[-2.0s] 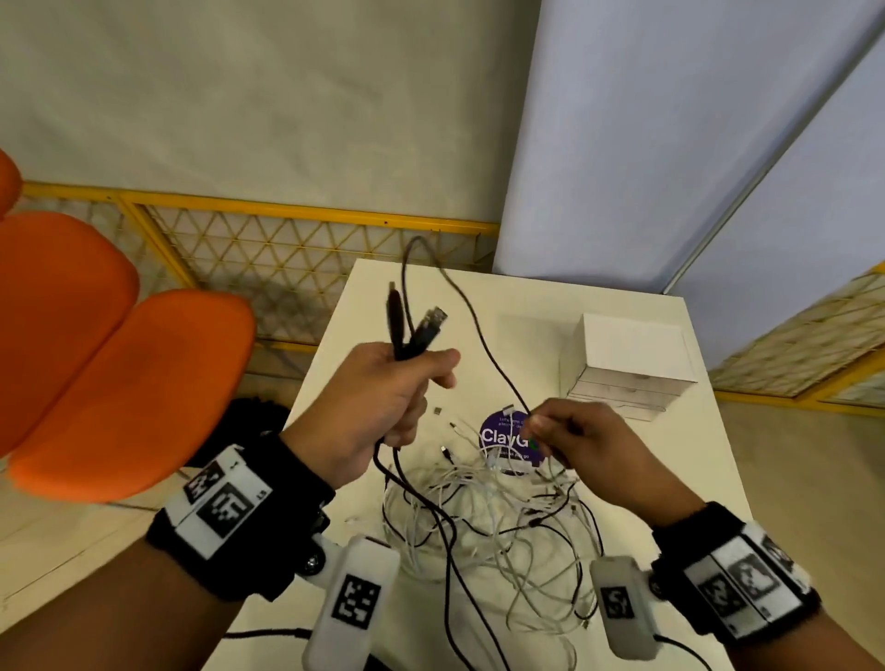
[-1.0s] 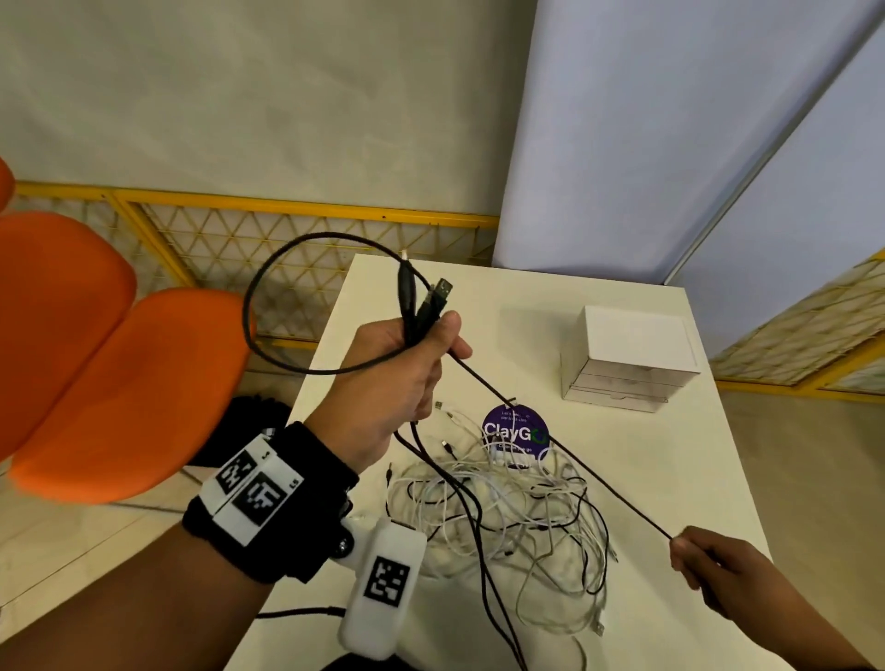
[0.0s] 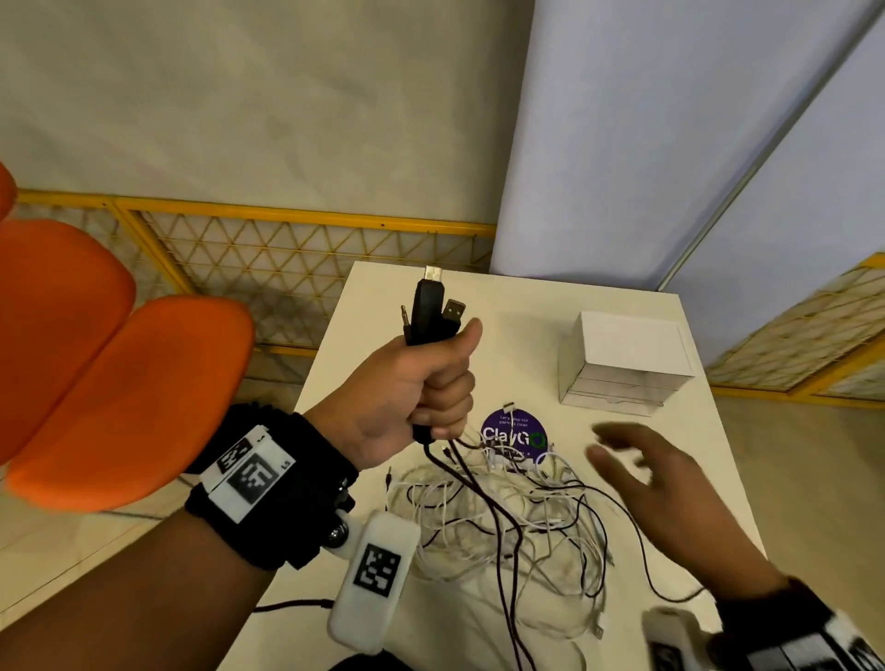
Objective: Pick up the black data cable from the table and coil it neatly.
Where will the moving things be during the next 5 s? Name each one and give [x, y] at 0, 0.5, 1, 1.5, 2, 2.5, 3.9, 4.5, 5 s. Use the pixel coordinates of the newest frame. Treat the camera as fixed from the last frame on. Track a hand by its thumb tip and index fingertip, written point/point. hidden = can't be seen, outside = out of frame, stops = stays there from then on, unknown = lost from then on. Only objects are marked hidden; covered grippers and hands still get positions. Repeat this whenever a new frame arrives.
bunch of black cables: [431, 415] [430, 417] hidden hidden hidden hidden [338, 460] [432, 434] [443, 435]
left hand: [481, 329]/[419, 375] [458, 265]/[433, 330] unknown
right hand: [597, 452]/[589, 431] [500, 513]/[582, 526] unknown

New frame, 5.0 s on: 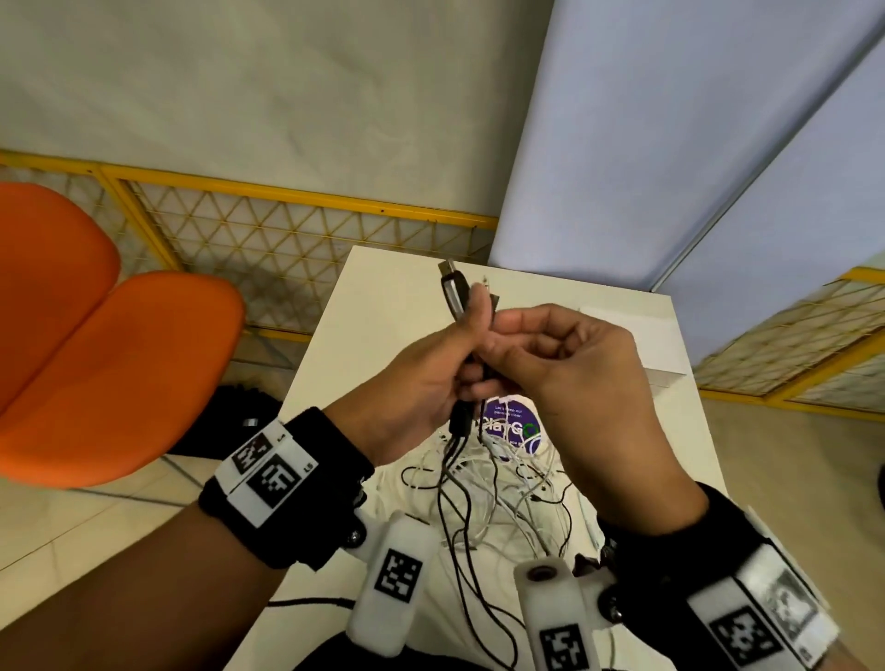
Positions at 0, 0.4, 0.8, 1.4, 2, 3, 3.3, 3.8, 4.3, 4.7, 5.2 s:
bunch of black cables: [462, 415] [468, 434] [445, 403] [410, 396] [371, 378] [476, 431] [456, 434] [447, 434] [427, 453] [488, 449] [484, 442]
tangle of white cables: [491, 498] [491, 498] [491, 498] [491, 498] [491, 498] [522, 498] [508, 499] [489, 489] [507, 494] [531, 502] [524, 508]
left hand: [493, 293]/[534, 363] [529, 370]/[522, 394] [462, 294]/[464, 343] [410, 250]/[402, 311] [354, 220]/[354, 278] [542, 393]/[527, 429] [545, 357]/[521, 401] [537, 360]/[507, 415] [487, 366]/[473, 404] [544, 400]/[539, 416] [534, 389]/[541, 419]
right hand: [485, 340]/[488, 329] [505, 336]/[519, 324] [504, 353]/[490, 341] [495, 477]/[506, 511] [534, 511]/[542, 531] [549, 428]/[548, 455] [551, 449]/[546, 471] [546, 445]/[533, 454] [561, 429]/[545, 441] [544, 412]/[537, 432] [535, 436]/[529, 437]

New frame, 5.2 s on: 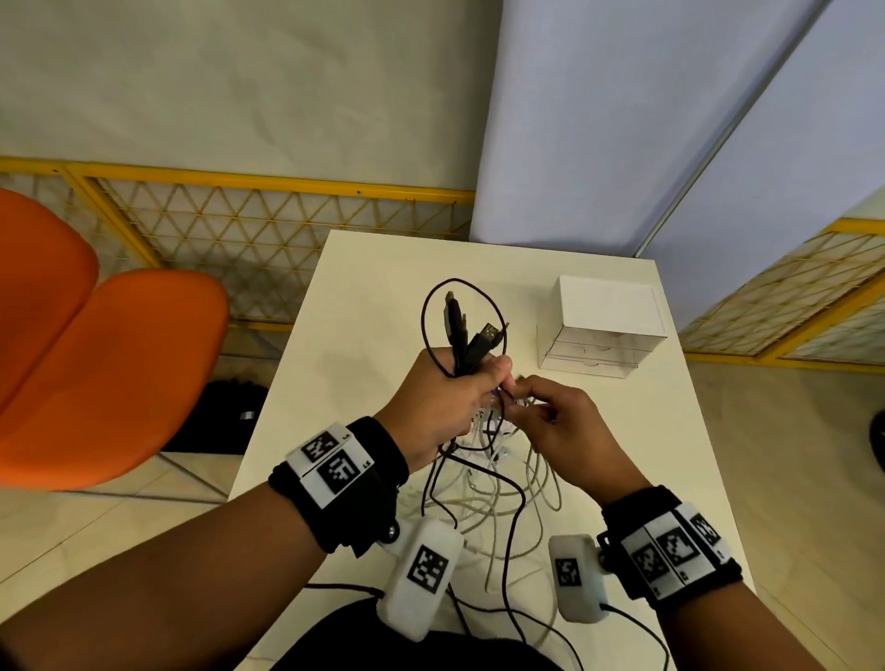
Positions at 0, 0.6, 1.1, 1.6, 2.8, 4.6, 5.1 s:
bunch of black cables: [456, 415] [436, 420] [421, 407] [403, 389] [356, 426] hidden hidden
tangle of white cables: [498, 477] [482, 482] [473, 469] [469, 477] stops
left hand: [501, 358]/[509, 388] [482, 360]/[491, 392] [467, 325]/[475, 360] [449, 284]/[461, 319] [404, 300]/[346, 340] unknown
right hand: [509, 407]/[503, 408] [500, 403]/[489, 405] [509, 412]/[502, 413] [549, 461]/[525, 454] [758, 430]/[762, 491] unknown

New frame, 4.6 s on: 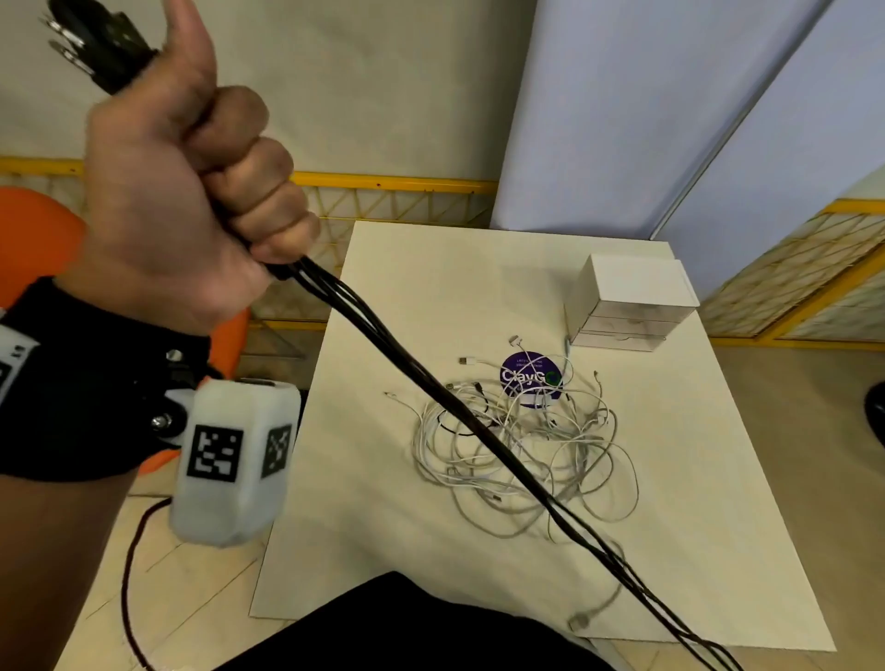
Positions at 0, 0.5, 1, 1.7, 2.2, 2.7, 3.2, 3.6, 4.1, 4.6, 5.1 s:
bunch of black cables: hidden hidden hidden [489, 375] [452, 358] [442, 364] [446, 363] [502, 355] [576, 359] [616, 392] [601, 405]

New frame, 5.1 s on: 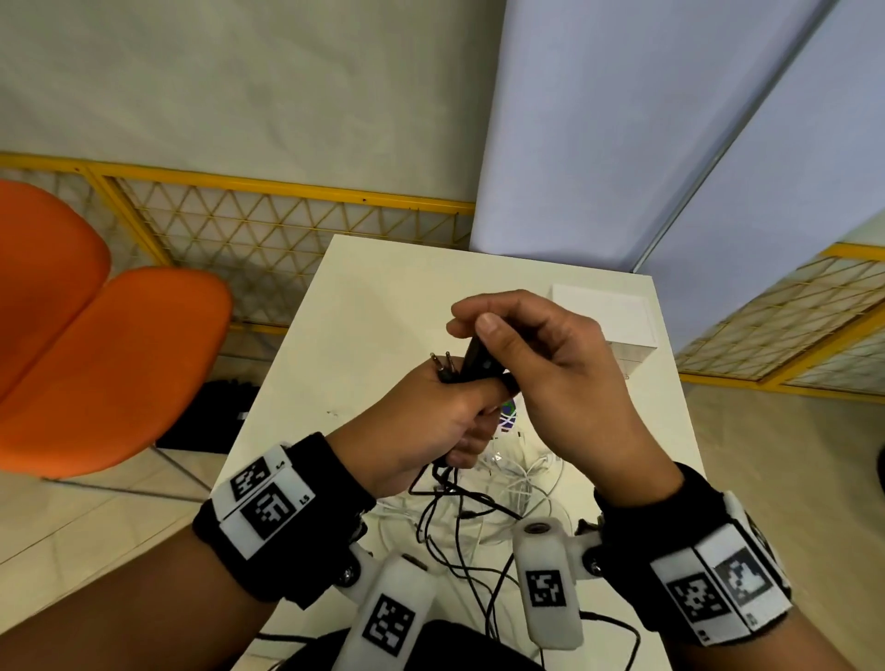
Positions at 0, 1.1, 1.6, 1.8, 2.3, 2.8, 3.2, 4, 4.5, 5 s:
bunch of black cables: [449, 457] [438, 396] [404, 354] [385, 337] [444, 385] [402, 363] [436, 379] [539, 346] [561, 386] [558, 386]
left hand: [509, 391]/[476, 406] [505, 272]/[455, 346] [387, 142]/[322, 245] [355, 120]/[284, 226] [504, 249]/[403, 291] [387, 252]/[347, 294] [405, 308]/[381, 335] [520, 312]/[495, 378] [548, 300]/[532, 372] [586, 382]/[561, 404]
right hand: [482, 322]/[456, 312] [436, 379]/[437, 327] [479, 495]/[537, 511] [534, 573]/[578, 575] [496, 362]/[475, 354] [420, 366]/[484, 426] [460, 376]/[531, 428] [515, 307]/[599, 347] [571, 263]/[652, 320] [569, 277]/[656, 324]

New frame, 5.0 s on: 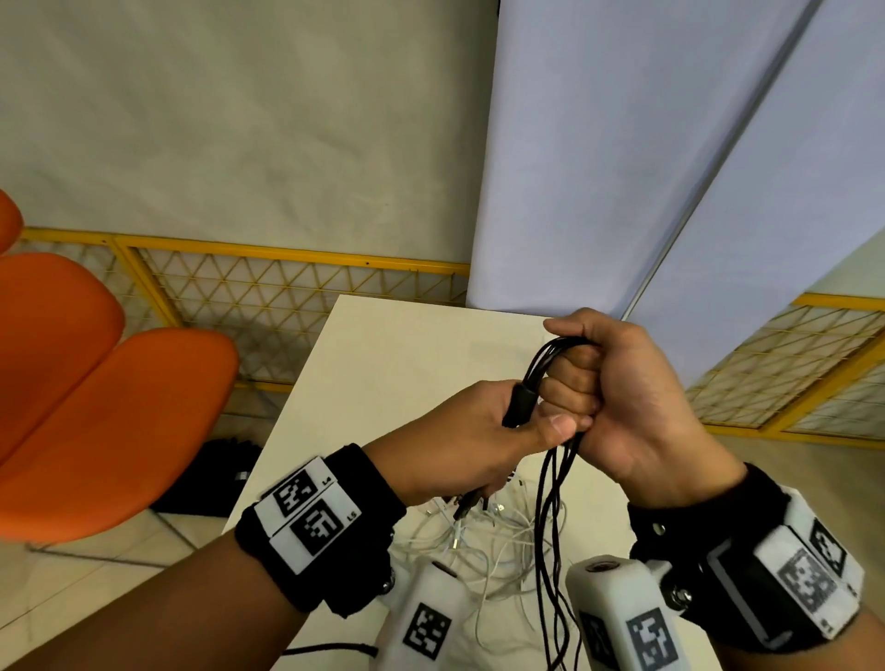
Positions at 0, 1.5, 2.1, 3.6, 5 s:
bunch of black cables: [546, 422] [529, 422] [517, 412] [446, 368] [513, 376]
left hand: [570, 417]/[551, 438] [566, 478]/[540, 456] [576, 445]/[550, 481] [501, 302]/[445, 332] [549, 394]/[503, 408]
right hand: [550, 328]/[623, 365] [486, 269]/[516, 346] [529, 223]/[517, 314] [501, 460]/[570, 477] [517, 303]/[594, 333]

